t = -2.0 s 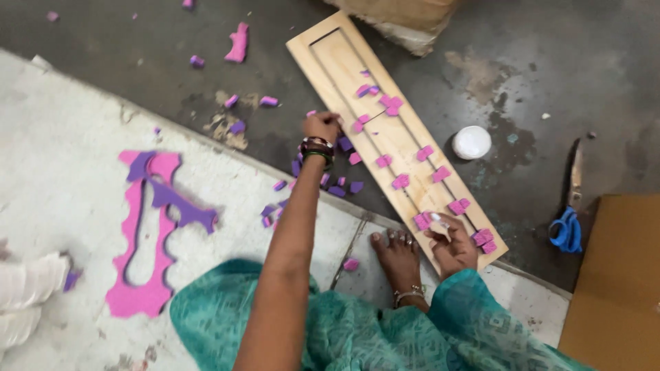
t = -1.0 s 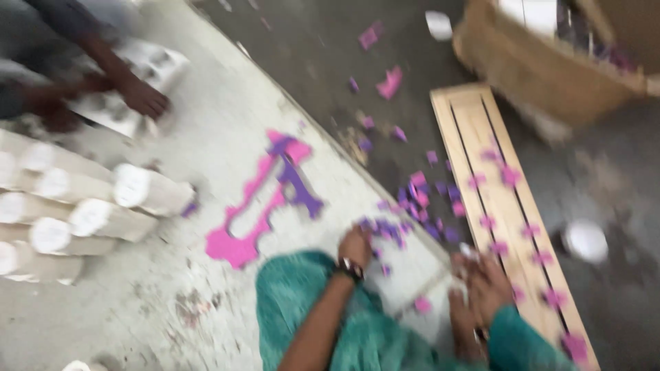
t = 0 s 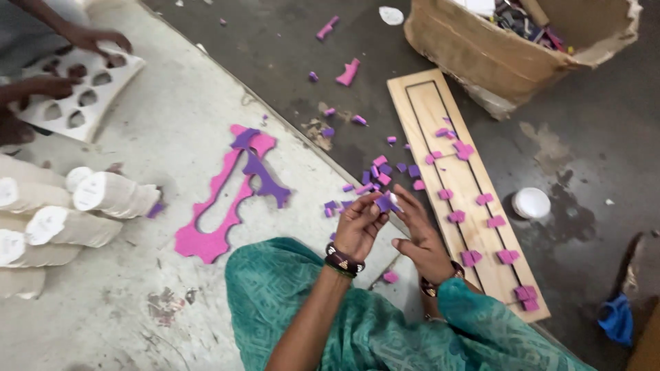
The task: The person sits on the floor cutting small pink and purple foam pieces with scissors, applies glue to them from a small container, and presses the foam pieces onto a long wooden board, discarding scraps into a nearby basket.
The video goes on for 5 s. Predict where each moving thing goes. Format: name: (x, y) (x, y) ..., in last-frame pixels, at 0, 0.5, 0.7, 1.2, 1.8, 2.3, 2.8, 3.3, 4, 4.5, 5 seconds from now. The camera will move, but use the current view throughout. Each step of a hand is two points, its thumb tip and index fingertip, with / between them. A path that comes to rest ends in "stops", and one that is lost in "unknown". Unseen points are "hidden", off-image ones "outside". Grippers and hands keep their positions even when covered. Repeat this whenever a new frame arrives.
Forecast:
small pink and purple foam block: (386, 203) (382, 211) (377, 213) (380, 218) (388, 225) (385, 226) (391, 229) (410, 227) (430, 173) (410, 174) (408, 183)
left hand: (373, 208)/(377, 196) (376, 215)/(379, 204) (370, 215)/(374, 205) (375, 223)/(378, 212) (378, 229)/(383, 218) (378, 231)/(382, 219) (382, 231)/(390, 223) (399, 229)/(406, 222) (418, 177)/(430, 169) (404, 180)/(403, 169) (401, 190)/(403, 180)
right hand: (396, 246)/(394, 198) (406, 233)/(387, 205) (408, 236)/(384, 213) (401, 246)/(378, 222) (415, 235)/(400, 206) (407, 252)/(384, 229) (417, 250)/(400, 231) (429, 241)/(419, 211) (500, 259)/(508, 230) (453, 187)/(458, 165) (538, 170)/(556, 151)

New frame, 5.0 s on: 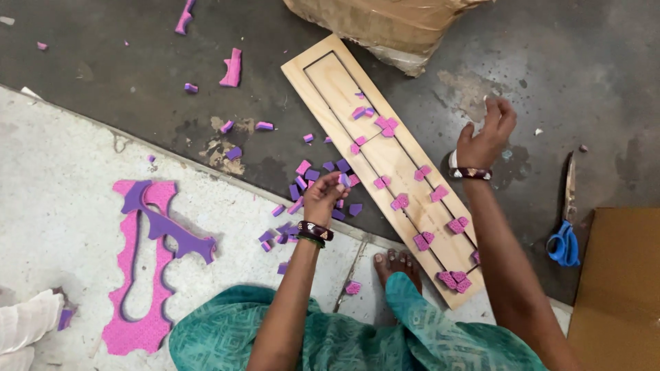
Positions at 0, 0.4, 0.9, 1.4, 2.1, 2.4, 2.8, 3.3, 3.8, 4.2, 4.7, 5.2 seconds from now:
small pink and purple foam block: (343, 180) (350, 172) (357, 161) (366, 149) stops
small pink and purple foam block: hidden hidden hidden hidden hidden hidden hidden (271, 210) (298, 242) (298, 239) stops
left hand: (340, 186)/(339, 174) (355, 162)/(366, 155) (361, 153)/(365, 154) (324, 143)/(332, 125) (224, 226)/(221, 217) (230, 215)/(227, 208) (279, 218)/(274, 208) (275, 214)/(268, 208) (302, 249)/(295, 232) (302, 246)/(295, 230) stops
right hand: (469, 128)/(481, 103) (444, 164)/(452, 147) (458, 183)/(467, 164) (414, 182)/(417, 155) (388, 167)/(376, 138) (393, 157)/(385, 118) (384, 211)/(380, 184) (492, 183)/(501, 160) (453, 175)/(464, 152) (455, 176)/(465, 156) (450, 178)/(461, 165) (458, 173)/(470, 155)

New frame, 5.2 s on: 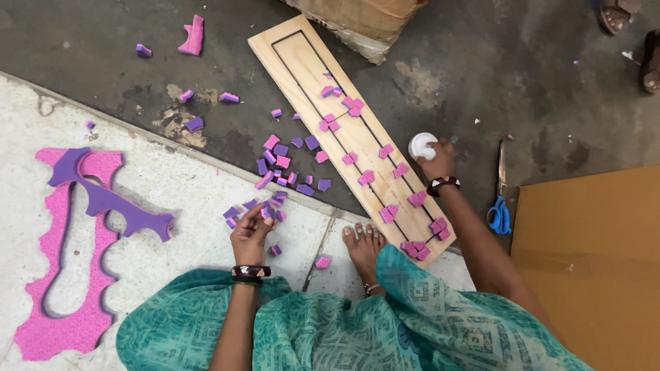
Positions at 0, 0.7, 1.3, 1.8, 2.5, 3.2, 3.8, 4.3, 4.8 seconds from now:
small pink and purple foam block: (266, 212) (261, 210) (295, 202) (300, 204) (294, 207) (293, 209) (286, 214) (295, 114) (303, 110)
left hand: (270, 220)/(263, 205) (258, 219)/(254, 205) (288, 209)/(288, 194) (294, 207)/(298, 194) (294, 209)/(295, 198) (292, 212)/(295, 197) (282, 218)/(284, 205) (295, 118)/(291, 105) (301, 111)/(296, 108)
right hand: (413, 154)/(422, 138) (436, 146)/(437, 133) (362, 193)/(352, 174) (319, 227)/(295, 202) (311, 232)/(284, 207) (312, 232)/(287, 212) (322, 231)/(304, 217) (363, 223)/(361, 204) (361, 226)/(354, 208)

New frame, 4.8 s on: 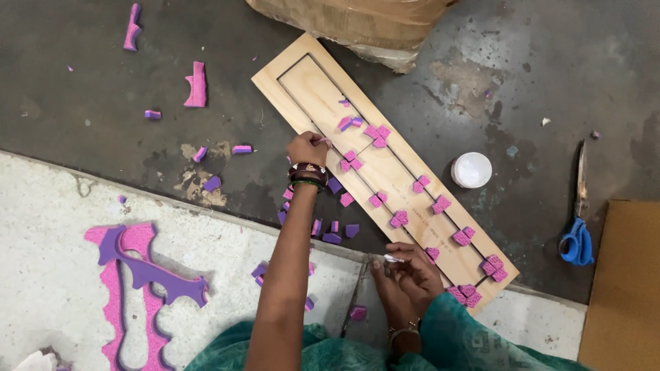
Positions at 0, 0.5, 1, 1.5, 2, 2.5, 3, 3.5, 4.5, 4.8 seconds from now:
tapered pink and purple foam piece: (344, 124) (344, 124) (344, 124) (351, 125) (346, 239) (329, 262) (345, 256) (337, 130) hidden hidden
left hand: (326, 140)/(320, 138) (326, 138)/(319, 145) (326, 127)/(319, 118) (345, 128)/(350, 117) (340, 230)/(344, 214) (325, 244)/(329, 231) (337, 237)/(342, 225) (331, 126)/(337, 127) (338, 128)/(338, 130) (333, 131)/(336, 134)
right hand: (402, 276)/(391, 259) (406, 281)/(394, 262) (405, 277)/(397, 260) (414, 267)/(406, 241) (375, 263)/(347, 238) (373, 281)/(338, 283) (386, 233)/(358, 221) (456, 218)/(449, 192) (467, 224)/(458, 200) (472, 224)/(465, 200)

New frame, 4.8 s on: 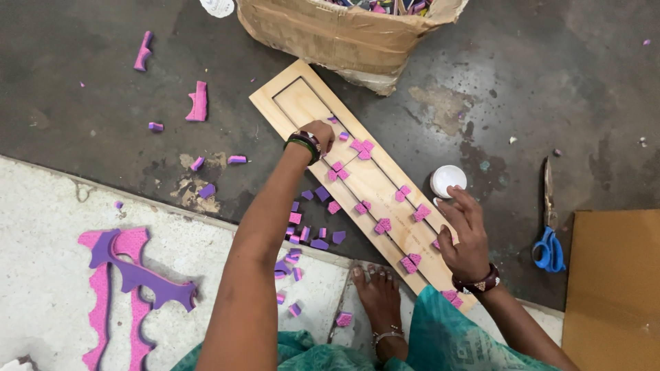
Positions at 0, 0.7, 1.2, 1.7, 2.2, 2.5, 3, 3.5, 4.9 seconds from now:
tiny purple and pink foam scrap: (332, 120) hidden hidden (140, 135) (110, 115) stops
small pink and purple foam cube: (343, 136) (343, 136) (343, 136) (343, 136) (343, 136) (346, 135) (326, 140) (291, 253) (258, 282)
left hand: (322, 147)/(324, 150) (335, 120)/(330, 114) (332, 117)/(333, 114) (225, 117)/(208, 111) (337, 142)/(335, 134) (343, 141)/(344, 131) (322, 147)/(321, 133) (295, 256)/(290, 240) (275, 264)/(268, 261)
right hand: (446, 226)/(438, 203) (476, 220)/(478, 193) (467, 216)/(468, 189) (446, 210)/(447, 180) (446, 205)/(451, 184) (446, 206)/(451, 189) (472, 188)/(475, 172) (395, 229)/(387, 212) (293, 301)/(249, 288)

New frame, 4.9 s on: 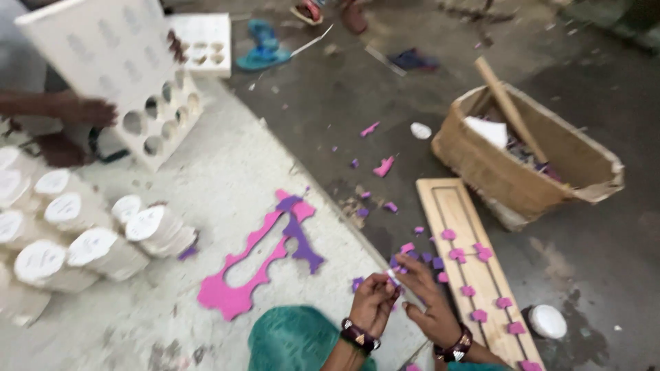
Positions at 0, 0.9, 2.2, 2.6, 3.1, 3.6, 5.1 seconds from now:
small pink and purple foam cube: (393, 278) (389, 265) (367, 267) (371, 263) (427, 228) (461, 231) (470, 234)
left hand: (390, 287)/(387, 281) (389, 264)/(389, 260) (365, 269)/(363, 263) (372, 261)/(371, 256) (419, 232)/(421, 224) (456, 235)/(459, 227) (450, 215)/(454, 213)
right hand: (409, 309)/(393, 274) (395, 265)/(382, 253) (616, 250)/(616, 207) (449, 247)/(442, 224) (578, 291)/(571, 258) outside (659, 319)/(658, 300)

